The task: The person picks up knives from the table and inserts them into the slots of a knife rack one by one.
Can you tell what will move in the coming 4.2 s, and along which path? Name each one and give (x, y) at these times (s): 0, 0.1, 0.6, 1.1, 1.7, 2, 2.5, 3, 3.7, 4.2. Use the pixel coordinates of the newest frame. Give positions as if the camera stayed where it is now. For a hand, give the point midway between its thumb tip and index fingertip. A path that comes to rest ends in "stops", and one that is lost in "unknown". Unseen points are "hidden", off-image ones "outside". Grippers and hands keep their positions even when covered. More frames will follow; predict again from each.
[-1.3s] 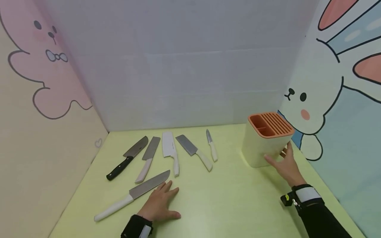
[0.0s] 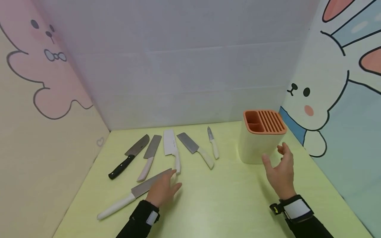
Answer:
all-white cleaver: (173, 150) (173, 150) (173, 150) (173, 148) (173, 147) (171, 146) (181, 141) (201, 145) (211, 159) (214, 161)
left hand: (178, 177) (178, 169) (180, 159) (178, 160) (177, 155) (174, 151) (182, 154) (198, 171) (208, 183) (211, 179)
right hand: (272, 150) (262, 153) (228, 171) (221, 174) (222, 174) (224, 174) (224, 173) (220, 161) (211, 172) (211, 171)

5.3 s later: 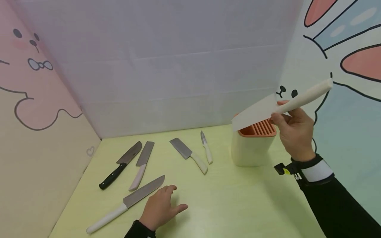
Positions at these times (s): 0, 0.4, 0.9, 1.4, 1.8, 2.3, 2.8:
all-white cleaver: (275, 109) (293, 95) (297, 94) (295, 96) (292, 98) (286, 97) (277, 99)
left hand: (181, 198) (179, 210) (180, 209) unknown
right hand: (275, 110) (293, 93) (295, 94) (294, 97) (290, 99) (283, 96) (275, 98)

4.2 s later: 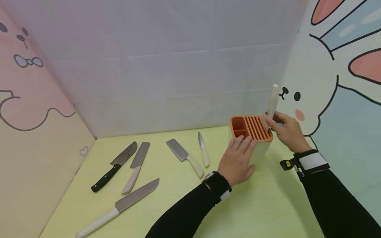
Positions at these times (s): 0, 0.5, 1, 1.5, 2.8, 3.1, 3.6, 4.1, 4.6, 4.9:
cream knife rack with orange top: (249, 142) (244, 143) (241, 143) stops
all-white cleaver: (269, 118) (262, 123) (259, 124) stops
left hand: (254, 153) (248, 153) (244, 152) (244, 152) (238, 156) (210, 161) (193, 173) (166, 178) (125, 207) (109, 215)
right hand: (265, 116) (257, 124) (255, 124) (257, 127) (254, 132) stops

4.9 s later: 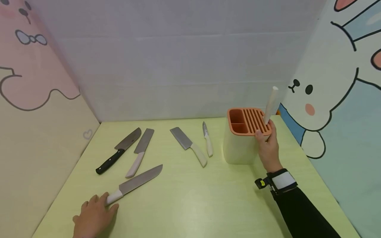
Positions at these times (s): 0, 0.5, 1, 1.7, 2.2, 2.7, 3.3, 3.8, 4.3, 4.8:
long steel knife with white handle: (122, 190) (121, 191) (123, 191) (137, 187) (137, 183) (133, 178) (132, 177) (130, 178) (126, 177) (122, 171)
left hand: (113, 199) (103, 205) (104, 207) (118, 202) (115, 193) (108, 184) (114, 181) (110, 180) (104, 179) (106, 170)

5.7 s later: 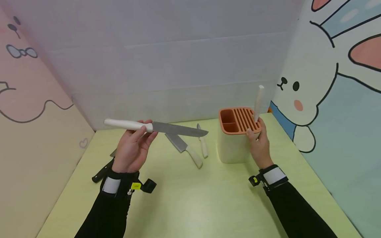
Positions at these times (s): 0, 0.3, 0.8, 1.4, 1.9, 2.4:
long steel knife with white handle: (154, 127) (171, 111) (201, 99) (234, 93) (249, 89) (259, 94)
left hand: (143, 124) (162, 107) (193, 90) (233, 84) (252, 79) (263, 86)

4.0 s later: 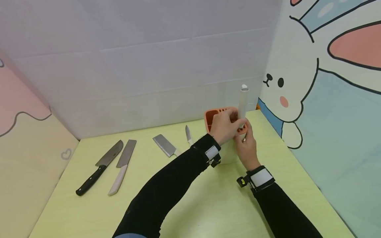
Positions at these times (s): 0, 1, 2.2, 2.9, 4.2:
left hand: (242, 117) (230, 123) (212, 146) (203, 151) (115, 181)
right hand: (238, 124) (238, 124) (235, 127) (219, 140) (220, 140)

